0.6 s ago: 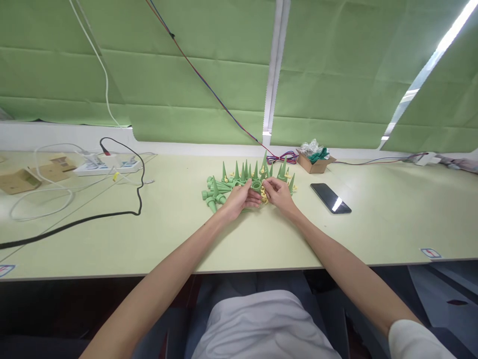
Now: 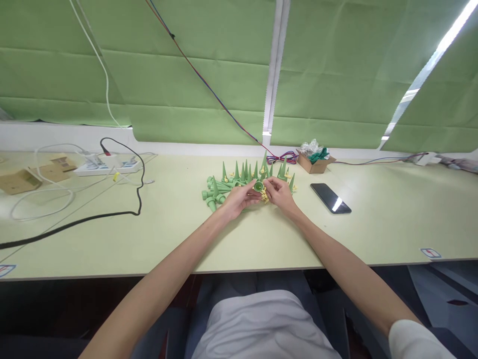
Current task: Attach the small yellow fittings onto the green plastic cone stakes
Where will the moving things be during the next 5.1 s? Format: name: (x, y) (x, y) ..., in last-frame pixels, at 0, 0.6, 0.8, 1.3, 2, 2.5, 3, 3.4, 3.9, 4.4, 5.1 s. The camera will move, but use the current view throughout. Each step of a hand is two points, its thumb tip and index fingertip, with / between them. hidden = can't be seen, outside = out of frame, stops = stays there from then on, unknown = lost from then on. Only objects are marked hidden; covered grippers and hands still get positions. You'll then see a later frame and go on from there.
green plastic cone stake: (258, 186) (262, 191) (259, 187) (259, 184) (260, 184) (260, 185) (261, 187) (261, 187) (266, 192) (268, 200) (264, 201)
left hand: (258, 180)/(259, 190) (266, 189)/(261, 195) (267, 191)/(260, 193) (267, 194)/(259, 191) (265, 194)/(259, 189) (261, 194)/(260, 188) (261, 193)/(263, 188) (260, 187)/(259, 185) (265, 183)/(262, 198) (268, 190)/(261, 203) (265, 196)/(258, 204)

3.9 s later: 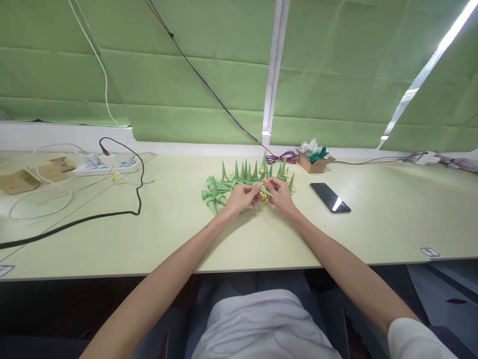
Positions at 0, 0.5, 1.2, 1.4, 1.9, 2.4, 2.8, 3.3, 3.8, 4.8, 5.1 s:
green plastic cone stake: (265, 191) (267, 199) (263, 201) (262, 195) (262, 186) (265, 181) (263, 185) (264, 190) (263, 191) (261, 189) (261, 187)
left hand: (265, 183)/(262, 198) (267, 190)/(261, 203) (265, 195)/(258, 204) (264, 196)/(258, 203) (262, 191)/(260, 196) (262, 182)/(260, 197) (261, 181)/(263, 196) (263, 186)/(263, 197) (267, 188)/(260, 199) (262, 194)/(258, 202) (261, 193)/(258, 201)

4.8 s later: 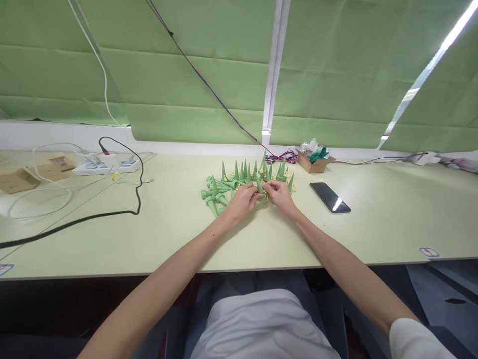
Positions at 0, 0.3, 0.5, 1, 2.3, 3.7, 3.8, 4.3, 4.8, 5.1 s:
left hand: (262, 193)/(258, 202) (261, 193)/(258, 201) (259, 191)/(258, 197) (255, 188)/(255, 192) (265, 186)/(258, 200) (260, 192)/(256, 194) (257, 191)/(256, 192) (255, 180)/(257, 191) (259, 182)/(261, 188) (261, 183)/(260, 191)

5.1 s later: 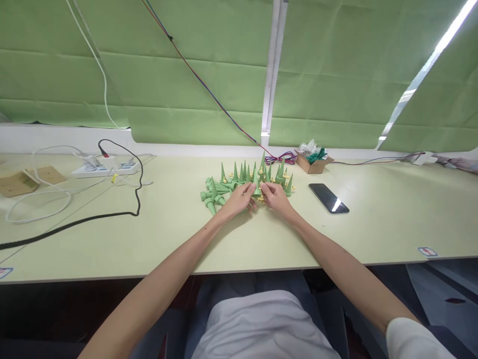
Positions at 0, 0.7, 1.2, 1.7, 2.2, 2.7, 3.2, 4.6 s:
green plastic cone stake: (257, 190) (258, 192) (256, 188) (257, 183) (257, 184) (250, 190) (255, 186) (255, 209)
left hand: (260, 184)/(259, 192) (260, 186)/(255, 195) (258, 184)/(254, 191) (259, 190)/(251, 194) (256, 193)/(247, 194) (256, 181)/(253, 189) (260, 191)/(256, 190) (243, 192)/(247, 189)
right hand: (260, 183)/(267, 195) (259, 182)/(268, 194) (259, 182)/(265, 195) (249, 192)/(261, 201) (249, 192)/(258, 201) (255, 186)/(262, 198) (265, 179)/(267, 194) (267, 191)/(262, 190)

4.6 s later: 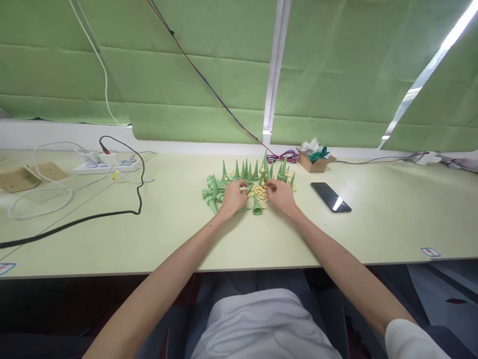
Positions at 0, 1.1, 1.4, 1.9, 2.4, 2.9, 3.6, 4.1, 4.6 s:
left hand: (244, 190)/(249, 187) (251, 195)/(253, 197) (251, 198)/(252, 199) (252, 194)/(252, 197) (257, 189)/(257, 191) (258, 189)/(257, 191) (258, 189)/(258, 192) (258, 190)/(259, 195) (263, 195)/(257, 202)
right hand: (268, 189)/(263, 188) (267, 192)/(262, 191) (267, 192)/(262, 191) (267, 192)/(262, 191) (261, 186)/(259, 193) (258, 185)/(259, 192) (258, 186)/(260, 190) (258, 186)/(260, 190) (261, 187)/(261, 191)

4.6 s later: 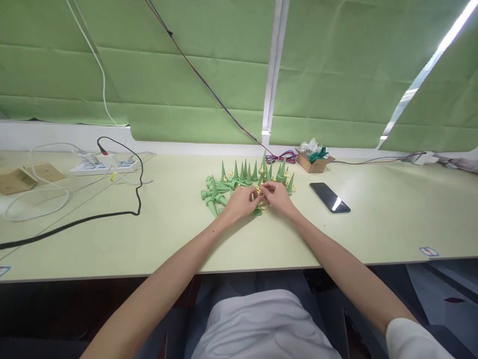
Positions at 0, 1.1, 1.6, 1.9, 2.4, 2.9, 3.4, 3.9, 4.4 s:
green plastic cone stake: (257, 209) (256, 203) (256, 199) (254, 192) stops
left hand: (262, 196)/(256, 203) (268, 206)/(260, 209) (261, 203)/(261, 202) (259, 193)/(259, 191) (257, 189)/(256, 185) stops
right hand: (261, 188)/(260, 192) (260, 189)/(260, 194) (262, 186)/(261, 191) (264, 183)/(263, 188) (268, 180)/(266, 186) (266, 180)/(266, 188) (263, 181)/(264, 190) (262, 182)/(262, 189) (260, 185)/(259, 187)

